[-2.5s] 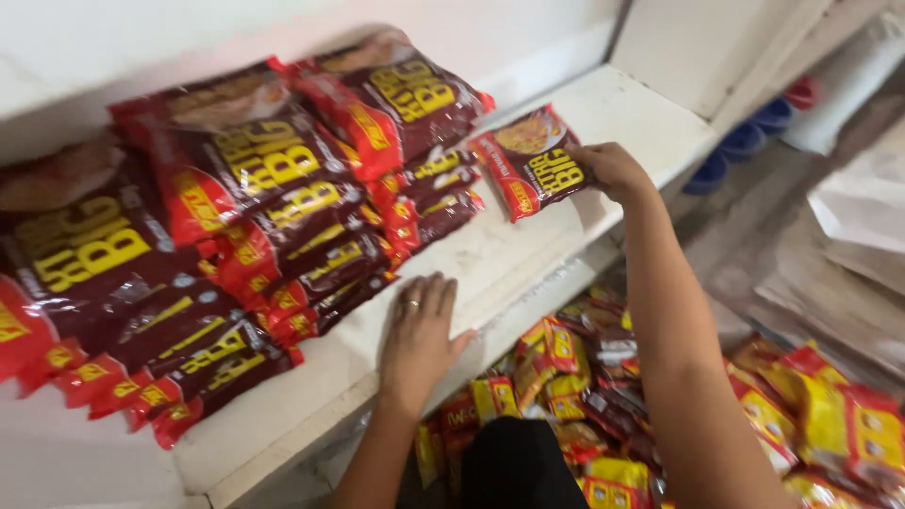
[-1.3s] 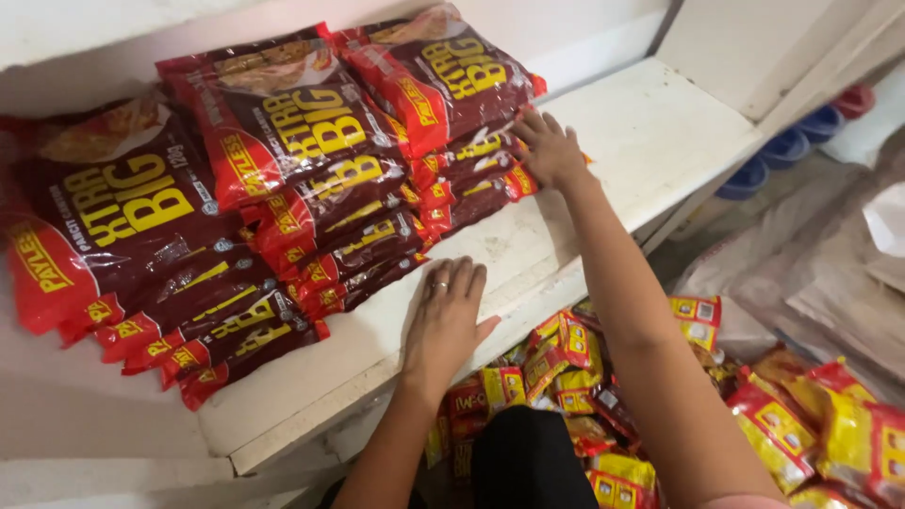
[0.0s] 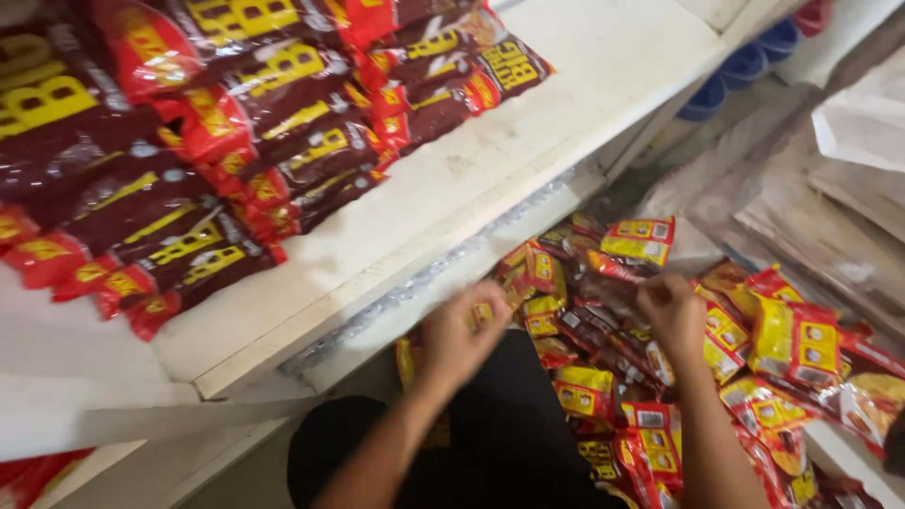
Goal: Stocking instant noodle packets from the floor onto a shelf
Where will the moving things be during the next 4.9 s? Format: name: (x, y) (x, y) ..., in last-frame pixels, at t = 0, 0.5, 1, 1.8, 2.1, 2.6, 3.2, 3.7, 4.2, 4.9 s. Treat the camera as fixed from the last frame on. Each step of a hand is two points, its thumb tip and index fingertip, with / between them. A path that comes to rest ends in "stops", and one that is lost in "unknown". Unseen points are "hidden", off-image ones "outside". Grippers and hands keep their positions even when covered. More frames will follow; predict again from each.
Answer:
maroon Xtra Big noodle packet: (619, 287) (474, 321) (433, 357) (498, 351) (466, 320) (485, 265) (514, 20) (496, 56) stops
left hand: (506, 321)/(503, 297) (454, 342)/(453, 318) (414, 341)/(418, 338) (479, 399)/(466, 362) (469, 379)/(454, 351) (480, 345)/(456, 284) (420, 237)/(384, 202) (420, 242)/(388, 209) (422, 242)/(392, 213) (426, 243)/(397, 216)
right hand: (635, 297)/(646, 292) (534, 364)/(546, 339) (526, 316)/(519, 277) (575, 291)/(574, 279) (558, 299)/(537, 270) (557, 284)/(548, 250) (567, 16)/(560, 24) (525, 30)/(529, 20) (470, 31)/(476, 24) (528, 45)/(562, 42)

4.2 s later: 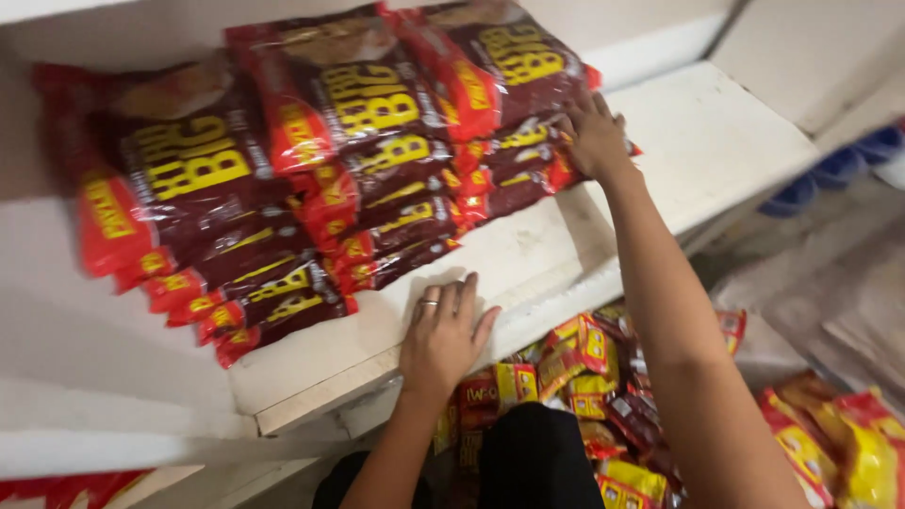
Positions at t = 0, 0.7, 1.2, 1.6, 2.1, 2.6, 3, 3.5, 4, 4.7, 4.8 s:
maroon Xtra Big noodle packet: (665, 380) (665, 380) (665, 380) (673, 365) (665, 345) (565, 402) (522, 415) (557, 420) (560, 419) (594, 443) (613, 437)
left hand: (494, 306)/(470, 274) (497, 307)/(474, 278) (502, 314)/(477, 285) (499, 315)/(477, 288) (507, 327)/(495, 295) (532, 383)/(524, 372) (503, 400)/(493, 386) (513, 393)/(516, 398) (520, 449)/(514, 441) (537, 507)/(536, 464) (547, 501)/(542, 443)
right hand: (562, 119)/(566, 112) (615, 136)/(646, 136) (769, 324)/(767, 312) (635, 398)/(635, 362) (667, 372)/(685, 351) (591, 408)/(596, 384) (558, 392)/(559, 382) (573, 408)/(575, 371) (601, 407)/(576, 414) (619, 484)/(622, 438) (631, 486)/(636, 433)

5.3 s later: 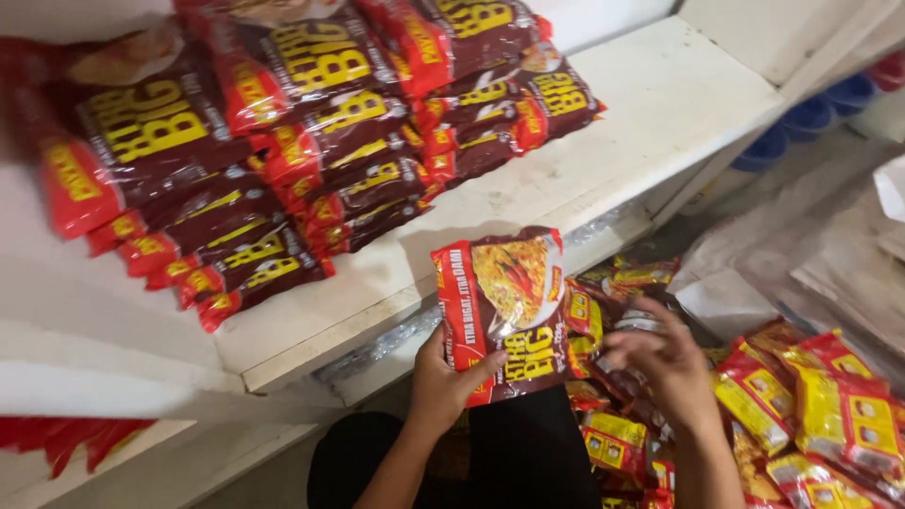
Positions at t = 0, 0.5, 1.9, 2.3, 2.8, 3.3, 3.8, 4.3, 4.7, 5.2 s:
maroon Xtra Big noodle packet: (503, 314) (619, 221) (579, 82) (557, 77) (565, 74) stops
left hand: (502, 362)/(484, 332) (513, 282)/(502, 250) (489, 243)/(467, 207) (486, 236)/(462, 199) (492, 247)/(467, 210) (491, 250)/(465, 217) (491, 255)/(464, 227) (491, 260)/(464, 233) (496, 267)/(479, 235) (545, 373)/(545, 352)
right hand: (625, 350)/(627, 302) (658, 266)/(643, 234) (561, 77)/(566, 76) (536, 54)/(554, 56) (608, 175)/(608, 143) (690, 305)/(689, 295) (609, 343)/(606, 334) (627, 338)/(627, 333) (675, 327)/(673, 326) (600, 352)/(591, 356)

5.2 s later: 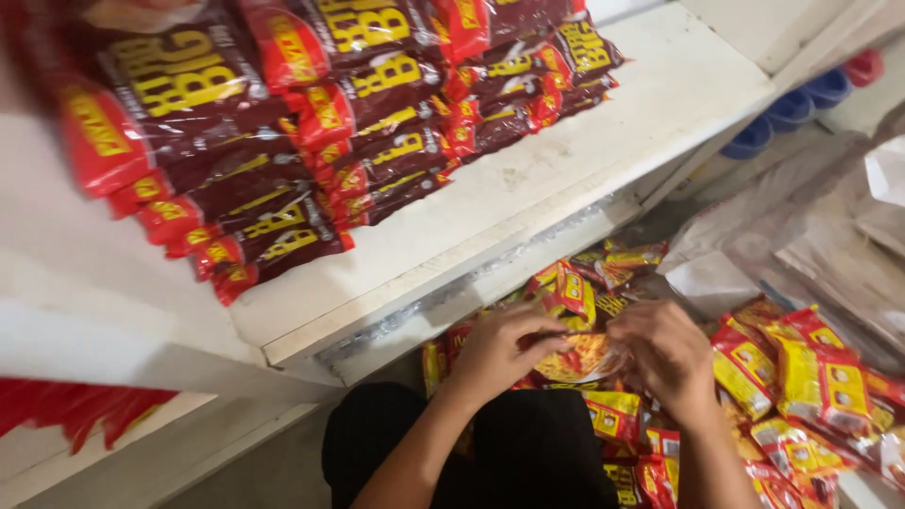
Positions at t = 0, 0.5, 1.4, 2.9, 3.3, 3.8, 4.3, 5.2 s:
maroon Xtra Big noodle packet: (580, 356) (535, 381) (516, 351) outside outside (596, 19) stops
left hand: (566, 348)/(565, 327) (518, 345)/(530, 338) (505, 361)/(478, 310) (452, 247)/(442, 224) (455, 245)/(443, 220) (455, 243)/(445, 220) (456, 244)/(445, 222) (453, 252)/(446, 234)
right hand: (620, 327)/(612, 330) (551, 407)/(550, 324) (553, 351)/(531, 355) outside outside outside outside (739, 112)/(733, 58)

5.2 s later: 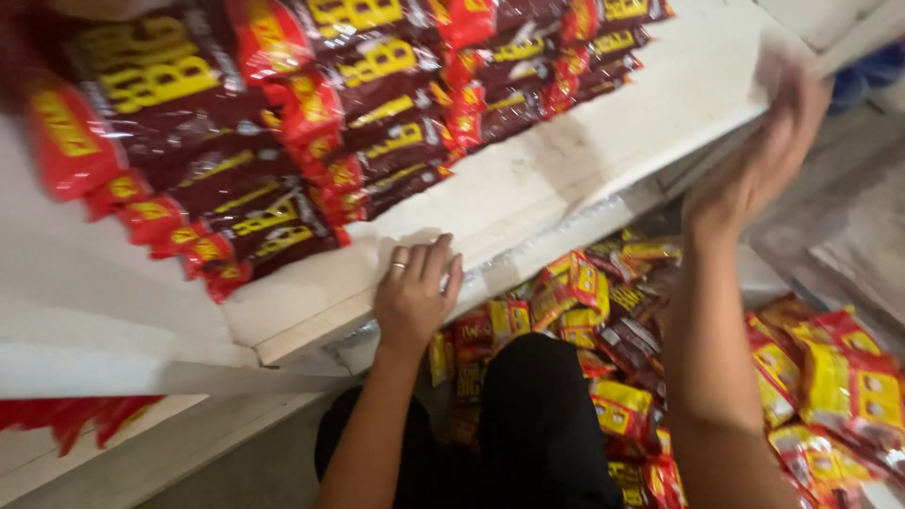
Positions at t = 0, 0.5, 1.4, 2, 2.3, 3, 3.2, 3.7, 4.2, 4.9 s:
maroon Xtra Big noodle packet: (631, 348) (631, 348) (624, 336) (617, 345) (547, 363) (523, 367) (506, 379) (559, 368) (590, 365) (624, 318)
left hand: (453, 255)/(446, 236) (467, 234)/(451, 198) (474, 240)/(464, 219) (568, 339)/(552, 305) (542, 349)/(526, 335) (503, 348)/(510, 341) (534, 374)/(539, 368) (478, 330)/(482, 313) (524, 314)/(528, 311) (594, 239)/(587, 240)
right hand: (775, 116)/(771, 51) (657, 348)/(660, 339) (625, 347)/(626, 332) (632, 365)/(645, 329) (610, 339)/(607, 331) (606, 354)/(608, 330) (548, 398)/(543, 352) (606, 368)/(612, 377) (661, 365)/(629, 342) (618, 365)/(616, 358)

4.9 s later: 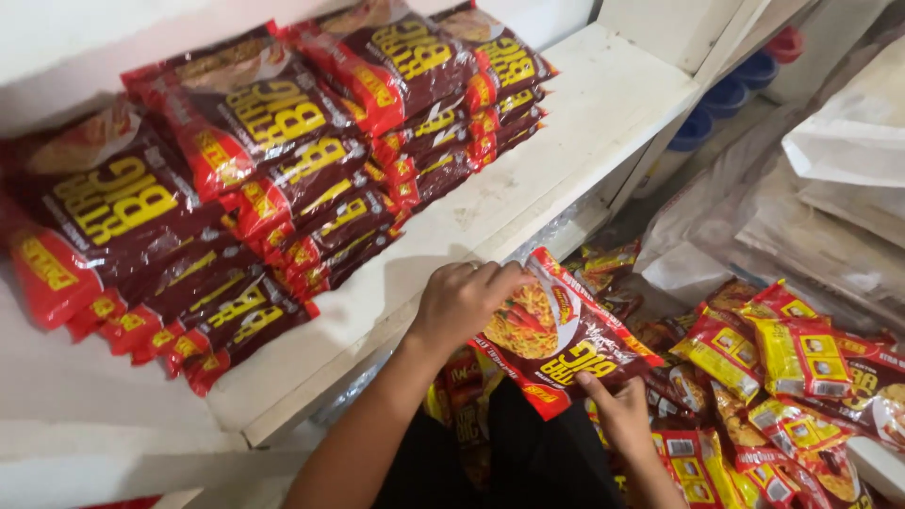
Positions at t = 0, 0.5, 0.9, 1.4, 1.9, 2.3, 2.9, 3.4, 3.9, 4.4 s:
maroon Xtra Big noodle packet: (561, 334) (567, 297) (559, 280) (533, 26) (483, 26) (476, 24) (484, 27) (479, 24) (471, 29) (460, 34)
left hand: (517, 270)/(512, 273) (468, 247)/(468, 231) (500, 260)/(505, 253) (468, 274)/(448, 223) (465, 272)/(444, 226) (467, 269)/(444, 224) (485, 72)/(487, 48) (486, 55)/(456, 49) (434, 39)/(375, 3) (437, 40)/(378, 7)
right hand: (582, 377)/(580, 371) (606, 345)/(600, 344) (601, 309)/(595, 308) (595, 35)/(579, 32) (520, 14)/(516, 28) (517, 15)/(526, 0) (550, 51)/(530, 27) (537, 27)/(532, 31) (423, 42)/(417, 14) (432, 8)/outside

